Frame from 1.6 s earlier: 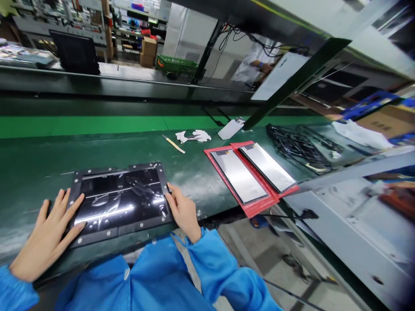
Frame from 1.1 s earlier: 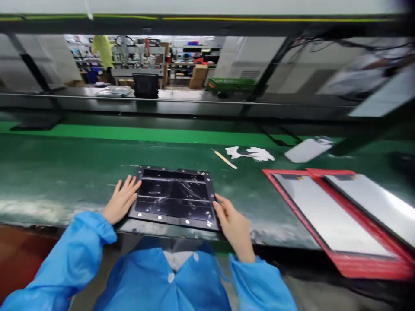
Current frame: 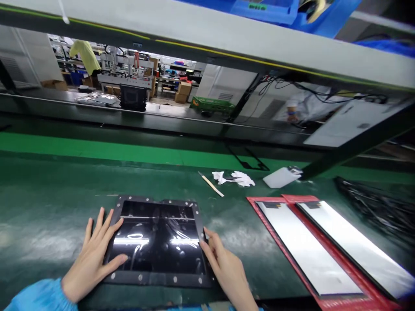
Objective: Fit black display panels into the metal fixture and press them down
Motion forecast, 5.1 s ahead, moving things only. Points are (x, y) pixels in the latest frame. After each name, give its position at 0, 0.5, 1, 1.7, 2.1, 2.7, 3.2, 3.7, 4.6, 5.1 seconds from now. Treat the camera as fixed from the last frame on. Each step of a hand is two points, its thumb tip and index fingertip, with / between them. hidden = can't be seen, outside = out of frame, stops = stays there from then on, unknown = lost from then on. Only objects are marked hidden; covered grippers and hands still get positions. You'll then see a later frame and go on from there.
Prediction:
black display panel with silver back: (158, 238) (159, 232) (159, 232) (157, 246) (158, 248) (158, 249) (164, 250) (168, 251) (142, 145) (137, 139)
left hand: (122, 248)/(122, 220) (129, 238)/(125, 212) (130, 236)/(125, 211) (130, 219)/(128, 203) (128, 216)/(126, 201) (129, 217)/(129, 208) (128, 220)/(127, 204) (127, 210)/(124, 198) (115, 152)/(112, 142) unknown
right hand: (205, 240)/(204, 230) (206, 205)/(199, 199) (174, 207)/(162, 203) (175, 205)/(166, 208) (171, 204)/(166, 211) (179, 202)/(174, 207) (209, 235)/(205, 237) (210, 220)/(206, 227) (232, 206)/(221, 200) (330, 294)/(342, 280)

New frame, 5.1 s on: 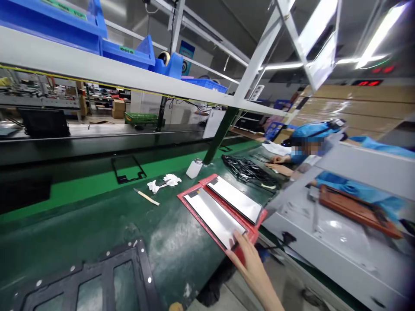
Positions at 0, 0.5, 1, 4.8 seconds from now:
right hand: (231, 248)/(233, 232) (236, 252)/(230, 233) (245, 246)/(227, 230) unknown

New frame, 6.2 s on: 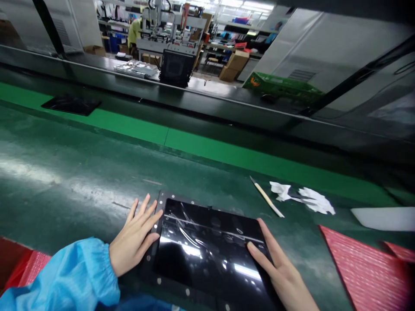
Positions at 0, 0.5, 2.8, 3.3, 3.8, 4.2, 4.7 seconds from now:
black display panel with silver back: (211, 251) (214, 254) (201, 256) (188, 256) (197, 241) (198, 239) (200, 244)
left hand: (154, 230)/(165, 211) (154, 237)/(172, 224) unknown
right hand: (250, 238)/(260, 219) (251, 242)/(264, 222) (272, 261)/(251, 244) outside/(270, 268) (261, 289)/(267, 259) (274, 284)/(265, 256) (227, 225)/(218, 208)

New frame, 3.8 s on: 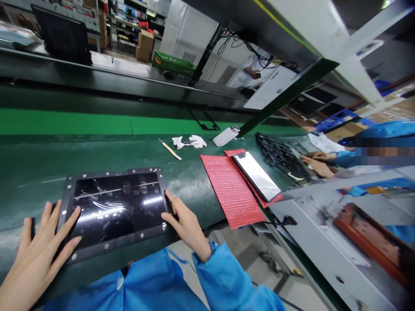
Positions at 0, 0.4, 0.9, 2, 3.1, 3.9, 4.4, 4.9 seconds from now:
black display panel with silver back: (118, 210) (116, 207) (115, 211) (120, 206) (119, 208) (112, 161) hidden hidden
black display panel with silver back: (256, 175) (256, 175) (256, 175) (256, 175) (256, 175) (256, 175) (256, 175) (264, 170)
right hand: (166, 213)/(167, 191) (171, 204)/(166, 190) (131, 183)/(124, 174) (146, 175)/(144, 160) (163, 186)/(161, 178) (167, 162)/(161, 158) (254, 205)/(248, 201) (264, 185)/(274, 182)

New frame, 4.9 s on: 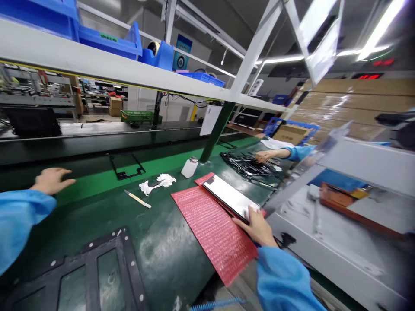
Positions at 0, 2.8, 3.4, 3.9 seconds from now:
black display panel with silver back: (230, 197) (132, 272) outside (45, 307)
right hand: (237, 214)/(246, 206) (145, 245)/(161, 220) (101, 248)/(116, 226) (101, 246)/(115, 225)

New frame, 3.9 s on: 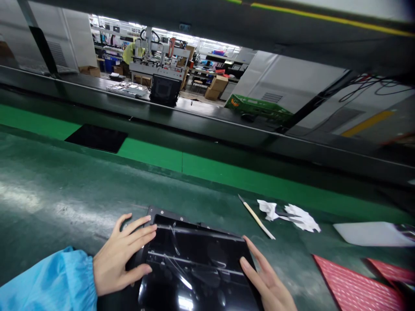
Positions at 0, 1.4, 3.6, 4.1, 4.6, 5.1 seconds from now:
black display panel with silver back: (198, 268) (200, 281) (188, 278) (182, 277) (183, 271) (195, 281)
left hand: (147, 261)/(157, 233) (142, 252)/(158, 238) unknown
right hand: (244, 254)/(246, 234) (236, 257)/(246, 242) (261, 284)/(239, 258) outside/(257, 281) outside/(261, 284) (249, 277)/(238, 251)

